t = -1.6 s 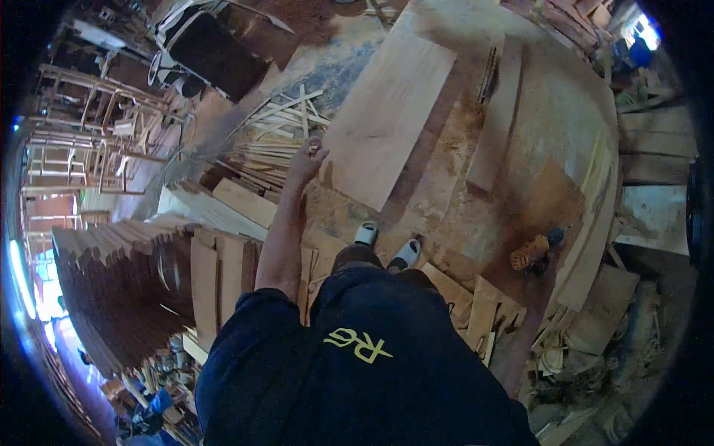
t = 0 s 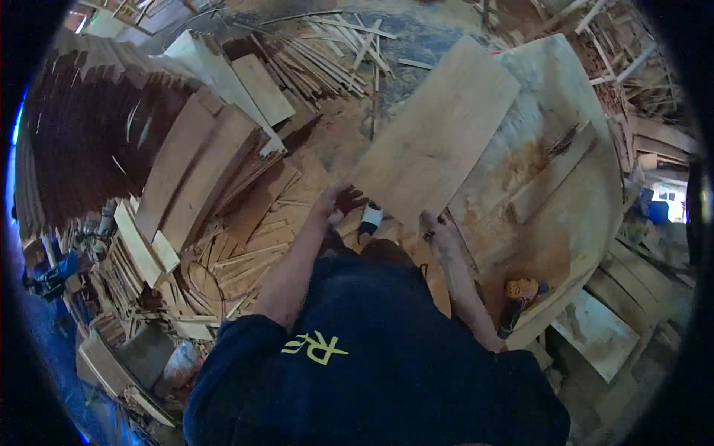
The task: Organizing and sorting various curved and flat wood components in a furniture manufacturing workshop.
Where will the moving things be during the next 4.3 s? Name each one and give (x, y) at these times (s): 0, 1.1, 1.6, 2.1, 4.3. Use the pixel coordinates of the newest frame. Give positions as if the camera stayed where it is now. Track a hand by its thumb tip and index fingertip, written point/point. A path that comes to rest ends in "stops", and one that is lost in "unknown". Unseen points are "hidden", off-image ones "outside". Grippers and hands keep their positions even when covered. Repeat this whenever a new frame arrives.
wide curved plywood panel: (437, 134) (375, 156) (365, 160) (258, 186) (173, 166)
left hand: (353, 183)/(361, 180) (310, 179)/(301, 166) (295, 178)/(283, 170) (219, 236)/(219, 233) (164, 307)/(160, 280)
right hand: (426, 212)/(425, 209) (489, 160)/(502, 152) (465, 106)/(463, 114) (352, 126)/(355, 104) (291, 190)/(293, 181)

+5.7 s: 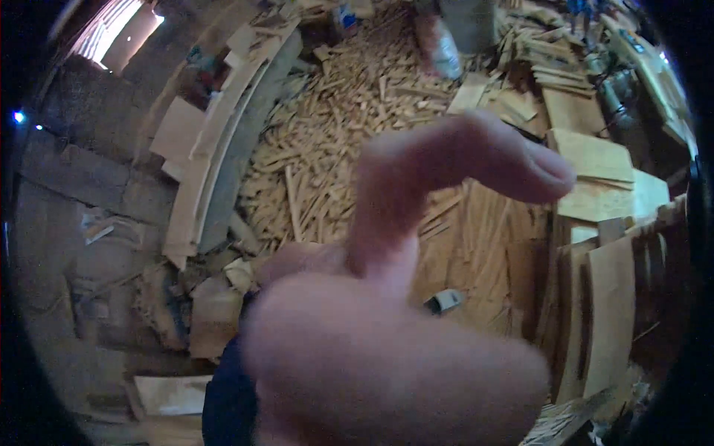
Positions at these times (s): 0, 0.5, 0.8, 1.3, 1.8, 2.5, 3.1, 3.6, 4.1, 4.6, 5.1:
left hand: outside outside (384, 353)/(644, 288) unknown
right hand: (456, 309)/(453, 312) (519, 391)/(517, 390) (520, 392)/(519, 390) (481, 407)/(483, 403) (439, 410)/(442, 407) (413, 411)/(411, 406) (398, 381)/(398, 378) (379, 414)/(379, 407) outside/(367, 443) outside outside

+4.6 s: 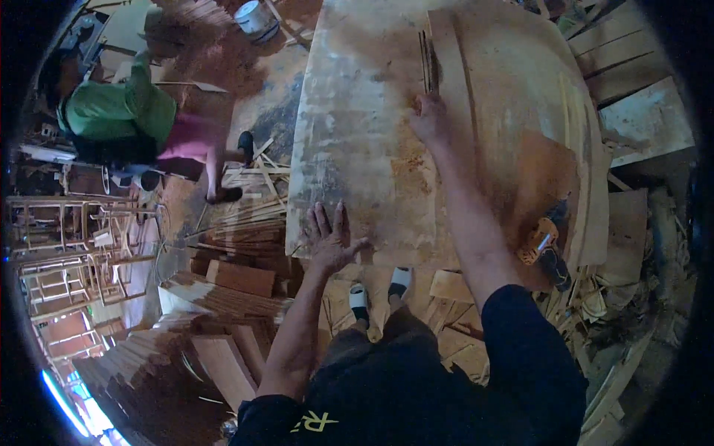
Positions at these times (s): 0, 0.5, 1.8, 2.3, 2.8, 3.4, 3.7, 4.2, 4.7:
left hand: (367, 244)/(338, 206) (380, 244)/(350, 205) (368, 250)/(361, 207) (378, 251)/(383, 211) unknown
right hand: (411, 110)/(420, 95) (415, 145)/(425, 133) (451, 253)/(465, 229) (433, 233)/(454, 208) (433, 240)/(459, 214) (429, 245)/(462, 213) (432, 234)/(460, 203) unknown

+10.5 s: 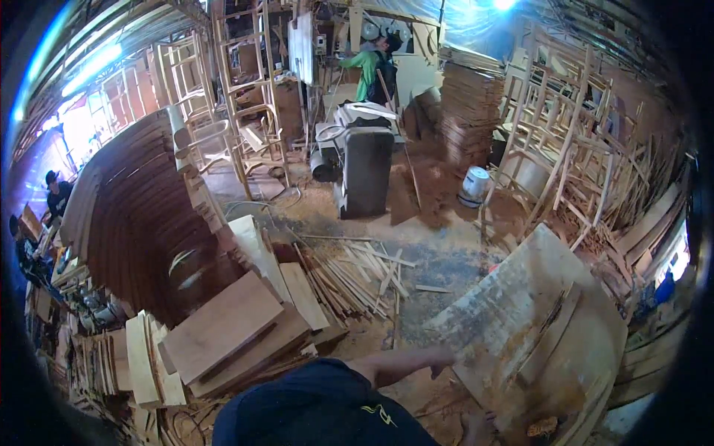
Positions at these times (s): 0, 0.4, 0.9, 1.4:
left hand: (431, 367)/(445, 344) (425, 369)/(441, 348) (428, 371)/(448, 352) (423, 376)/(447, 359)
right hand: (475, 408)/(500, 409) (475, 403)/(499, 406) (467, 408)/(496, 407) (460, 411)/(489, 409)

